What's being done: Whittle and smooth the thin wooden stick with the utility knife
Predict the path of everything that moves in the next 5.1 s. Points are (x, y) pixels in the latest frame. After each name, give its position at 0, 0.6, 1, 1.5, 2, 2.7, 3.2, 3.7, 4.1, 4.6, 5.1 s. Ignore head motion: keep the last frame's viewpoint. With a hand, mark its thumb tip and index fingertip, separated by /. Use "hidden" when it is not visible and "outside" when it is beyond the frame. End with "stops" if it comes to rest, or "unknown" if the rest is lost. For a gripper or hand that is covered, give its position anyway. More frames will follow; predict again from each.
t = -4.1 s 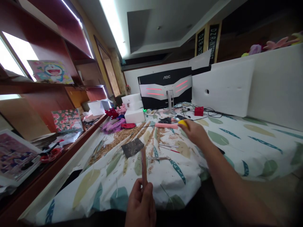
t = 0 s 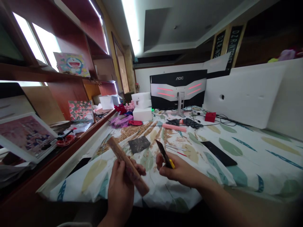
thin wooden stick: (128, 166) (137, 169) (146, 172) (154, 177) (144, 172) (149, 176) (153, 177) (150, 174) (153, 177) stops
yellow utility knife: (168, 161) (159, 166) (164, 163) (207, 123) (160, 163) (189, 137) (165, 163) (184, 148) (165, 166) (178, 154) (165, 165)
left hand: (126, 160)/(131, 161) (150, 172)/(144, 184) (161, 180)/(152, 183) (168, 194)/(154, 193) (160, 180)/(151, 186) (165, 183)/(155, 190) (169, 185)/(159, 188) (164, 182)/(156, 189) (168, 186)/(158, 189) stops
right hand: (159, 173)/(158, 166) (163, 173)/(153, 158) (168, 165)/(159, 155) (198, 127)/(199, 120) (163, 169)/(157, 158) (183, 140)/(184, 138) (165, 164)/(166, 162) (178, 149)/(181, 151) (164, 162)/(165, 161) (174, 154)/(177, 155) (165, 160)/(166, 160)

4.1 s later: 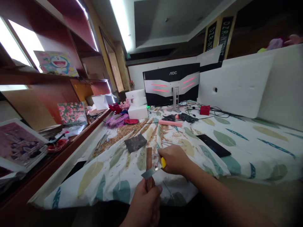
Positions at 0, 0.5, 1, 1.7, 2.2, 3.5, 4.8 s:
thin wooden stick: (149, 176) (149, 176) (151, 177) (142, 169) (147, 173) (145, 170) (144, 170)
yellow utility knife: (161, 163) (174, 150) (162, 162) (165, 155) (163, 161) (182, 135) (158, 163)
left hand: (164, 184)/(155, 187) (165, 185)/(156, 190) (165, 185)/(154, 189) (151, 172)/(150, 168) (154, 175)/(154, 172) (155, 172)/(151, 171) (156, 173)/(150, 180)
right hand: (160, 159)/(162, 158) (170, 151)/(173, 151) (162, 157)/(163, 156) (165, 158)/(166, 156) (161, 164)/(164, 162) (177, 135)/(181, 138) (157, 164)/(158, 163)

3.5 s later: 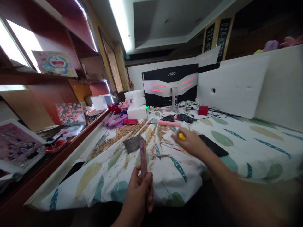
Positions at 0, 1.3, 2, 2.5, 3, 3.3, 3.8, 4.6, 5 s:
thin wooden stick: (144, 170) (143, 170) (144, 173) (155, 178) (141, 170) (144, 170) (152, 177) (142, 170) (145, 170)
yellow utility knife: (181, 136) (156, 163) (155, 166) (191, 128) (153, 165) (155, 164) (174, 133) (153, 165) (156, 163)
left hand: (153, 172)/(150, 171) (154, 173)/(149, 180) (158, 180)/(151, 188) (164, 193)/(153, 191) (153, 176)/(145, 182) (157, 178)/(148, 184) (163, 192)/(153, 191) (154, 175)/(145, 181) (158, 179)/(150, 183)
right hand: (176, 135)/(179, 138) (155, 165)/(157, 163) (154, 162)/(155, 162) (182, 130)/(183, 133) (152, 167)/(154, 167) (155, 160)/(155, 160) (178, 135)/(179, 137) (153, 164)/(154, 164) (155, 156)/(156, 158)

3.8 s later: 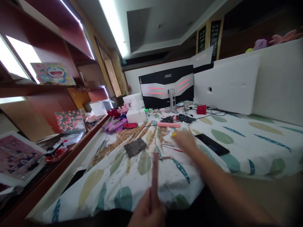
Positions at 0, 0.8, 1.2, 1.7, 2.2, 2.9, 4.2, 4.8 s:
thin wooden stick: (155, 181) (144, 175) (147, 175) (152, 176) (144, 175) (147, 176) (143, 180) (142, 177)
yellow utility knife: (174, 134) (155, 169) (158, 166) (217, 120) (155, 169) (159, 162) (155, 156) (159, 160)
left hand: (166, 197)/(156, 196) (157, 180)/(148, 186) (160, 183)/(153, 188) (164, 198)/(157, 197) (157, 180)/(147, 185) (159, 191)/(156, 187) (160, 196)/(157, 193) (151, 179)/(149, 180)
right hand: (178, 136)/(179, 139) (154, 167)/(156, 168) (156, 160)/(158, 161) (205, 119)/(205, 126) (155, 169)/(156, 169) (164, 150)/(164, 151) (162, 147)/(163, 150) (158, 161)/(159, 162)

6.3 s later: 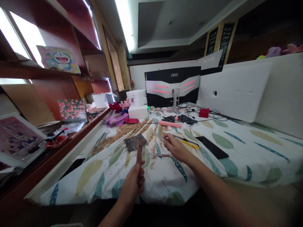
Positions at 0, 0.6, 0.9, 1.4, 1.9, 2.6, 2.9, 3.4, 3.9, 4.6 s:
small gray nail file: hidden (144, 145) (142, 162) (141, 152) (153, 145) (139, 162) (145, 154) (141, 161) (142, 160) (144, 157)
left hand: (141, 163)/(144, 162) (139, 164)/(141, 165) (138, 165)/(141, 166) (137, 165)/(140, 166) (138, 167)/(138, 163) (135, 167)/(135, 171) stops
right hand: (164, 142)/(162, 143) (147, 154)/(149, 161) (147, 155)/(150, 162) (146, 157)/(148, 164) (156, 145)/(154, 150) (148, 165)/(142, 158) (152, 163)/(143, 156) (150, 162)/(142, 156) (152, 160)/(144, 154) (155, 160)/(146, 153)

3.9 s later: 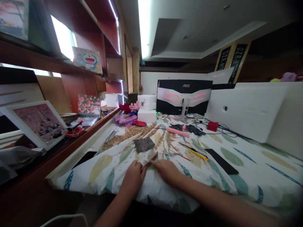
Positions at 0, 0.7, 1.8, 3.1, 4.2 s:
thin wooden stick: (149, 163) (148, 161) (138, 144) (147, 142) (147, 143)
small gray nail file: (151, 160) (152, 158) (157, 130) (145, 143) (146, 144)
left hand: (144, 165)/(143, 169) (144, 165)/(143, 169) (139, 134)/(136, 132) (153, 143)/(152, 148) (153, 146)/(149, 147)
right hand: (160, 161)/(153, 155) (163, 162)/(155, 154) (160, 131)/(156, 131) (153, 139)/(153, 144) (154, 140)/(154, 145)

